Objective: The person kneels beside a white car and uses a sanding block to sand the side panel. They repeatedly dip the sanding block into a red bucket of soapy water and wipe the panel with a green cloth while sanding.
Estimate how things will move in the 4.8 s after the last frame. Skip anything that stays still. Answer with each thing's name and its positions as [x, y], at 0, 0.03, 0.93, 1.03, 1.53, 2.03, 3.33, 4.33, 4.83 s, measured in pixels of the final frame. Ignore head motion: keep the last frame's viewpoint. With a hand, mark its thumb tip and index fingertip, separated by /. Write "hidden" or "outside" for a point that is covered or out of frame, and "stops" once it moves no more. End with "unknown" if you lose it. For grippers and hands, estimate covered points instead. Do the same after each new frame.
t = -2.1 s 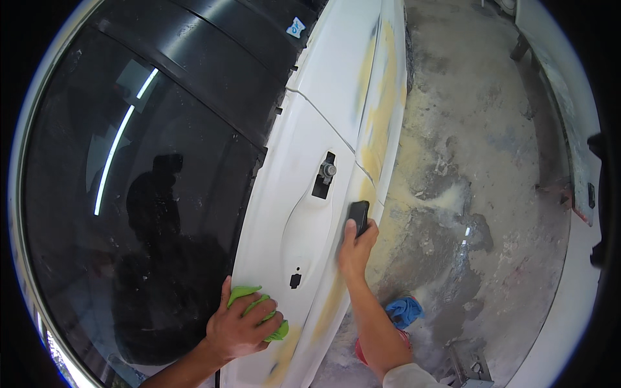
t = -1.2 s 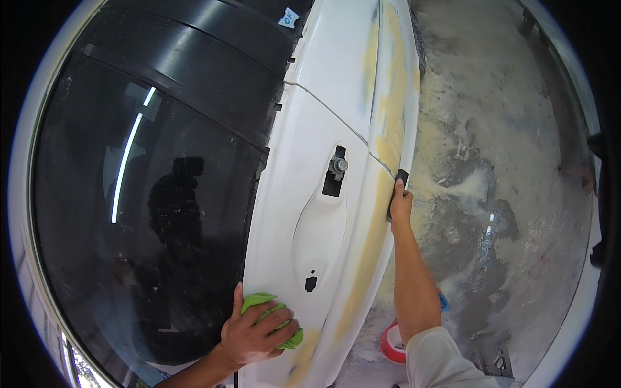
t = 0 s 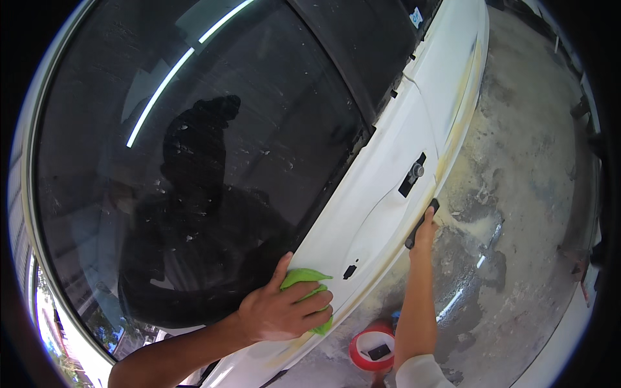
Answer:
black sanding block: [423, 221] [420, 226] [419, 203] [425, 208] [385, 246] [379, 261] [418, 199] [418, 203] [397, 241]
green cloth: [308, 296] [307, 296] [285, 293] [284, 292] [281, 291] [271, 293] [243, 291] [256, 295] [271, 300]
left hand: [304, 317]/[322, 311] [303, 318]/[320, 312] [286, 318]/[308, 307] [285, 315]/[308, 305] [289, 309]/[301, 304] [283, 305]/[288, 304] [248, 302]/[251, 299] [264, 308]/[268, 307] [286, 312]/[284, 313]
right hand: [434, 194]/[427, 207] [434, 195]/[425, 208] [426, 196]/[424, 206] [426, 198]/[421, 209] [396, 235]/[406, 231] [378, 255]/[395, 246] [393, 223]/[412, 213] [403, 219]/[417, 214] [385, 248]/[402, 238]

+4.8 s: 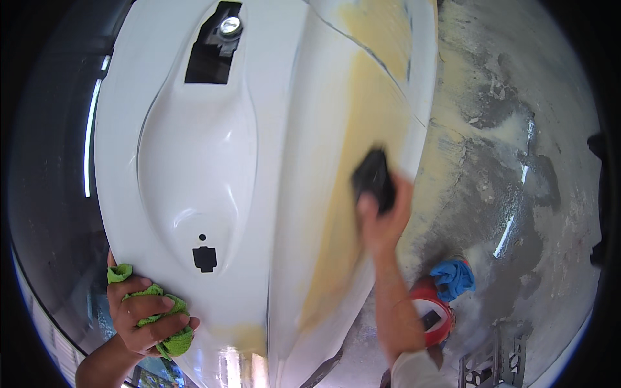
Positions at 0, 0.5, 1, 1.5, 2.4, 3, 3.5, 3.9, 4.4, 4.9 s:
black sanding block: [374, 180] [322, 312] [303, 339] [334, 251] [353, 218] [381, 77] [352, 193] [343, 189] [320, 267] [318, 257]
green cloth: [155, 310] [157, 310] [160, 305] [164, 305] [173, 298] [186, 294] [187, 294] [180, 293] [165, 294] [159, 292]
left hand: [189, 324]/[174, 325] [196, 322]/[182, 323] [194, 315]/[185, 315] [201, 320]/[192, 321] [195, 326]/[195, 316] [207, 320]/[204, 315] [205, 322]/[204, 315] [201, 320]/[200, 311] [191, 314]/[191, 310] [187, 304]/[182, 304]
right hand: [351, 197]/[385, 173] [313, 310]/[347, 279] [290, 335]/[324, 308] [317, 229]/[362, 206] [347, 178]/[374, 186] [372, 84]/[396, 112] [332, 162]/[380, 162] [321, 185]/[368, 170] [302, 252]/[344, 230] [302, 252]/[342, 229]

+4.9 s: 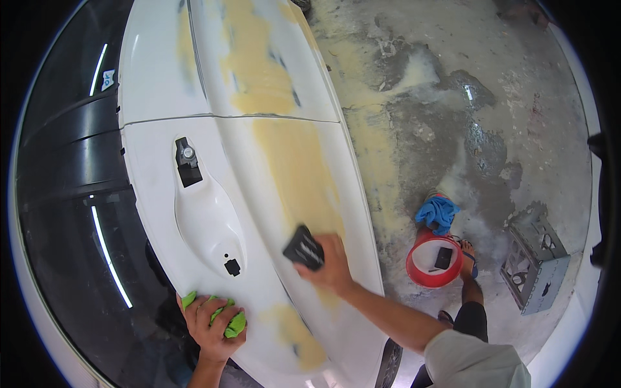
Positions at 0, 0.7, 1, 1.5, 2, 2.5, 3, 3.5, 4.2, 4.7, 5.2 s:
black sanding block: [304, 248] [325, 310] [264, 146] [263, 142] [332, 324] [301, 228] [282, 178] [257, 98] [272, 142] [276, 122] [326, 260]
green cloth: [215, 314] [214, 315] [213, 311] [213, 315] [214, 316] [217, 319] [218, 319] [217, 322] [207, 319] [203, 325] [201, 328]
left hand: [236, 316]/[232, 312] [235, 314]/[232, 310] [232, 313]/[230, 309] [234, 316]/[230, 312] [234, 317]/[231, 313] [236, 319]/[233, 315] [238, 323]/[235, 319] [235, 325]/[232, 320] [227, 325]/[221, 318] [221, 328]/[216, 324] [217, 328]/[212, 326]
right hand: [292, 250]/[307, 223] [308, 307]/[323, 283] [263, 187]/[286, 163] [258, 175]/[284, 151] [318, 328]/[331, 302] [285, 221]/[300, 190] [271, 183]/[285, 153] [259, 141]/[274, 116] [272, 180]/[285, 147] [277, 166]/[290, 137] [316, 269]/[327, 239]

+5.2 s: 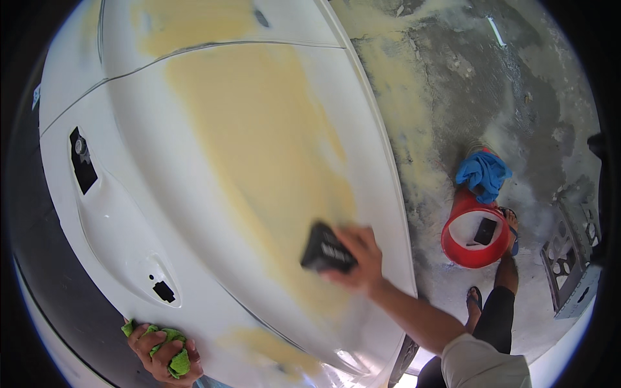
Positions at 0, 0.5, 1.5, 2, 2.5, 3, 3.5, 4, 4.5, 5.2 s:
black sanding block: [327, 250] [321, 229] [288, 157] [343, 293] [329, 243] [260, 79] [253, 54] [350, 257] [352, 264] [361, 276]
left hand: [184, 345]/[174, 346] [185, 345]/[175, 345] [187, 345]/[178, 345] [180, 342]/[172, 342] [176, 337]/[166, 337] [178, 344]/[168, 344] [179, 346]/[169, 346] [170, 352]/[160, 349] [183, 352]/[172, 352] [170, 346]/[160, 346]
right hand: [313, 263]/[328, 219] [304, 231]/[314, 183] [273, 166]/[289, 120] [326, 294]/[333, 252] [320, 265]/[330, 214] [266, 136]/[282, 82] [259, 103]/[272, 58] [337, 269]/[350, 224] [336, 262]/[352, 219] [350, 282]/[361, 245]

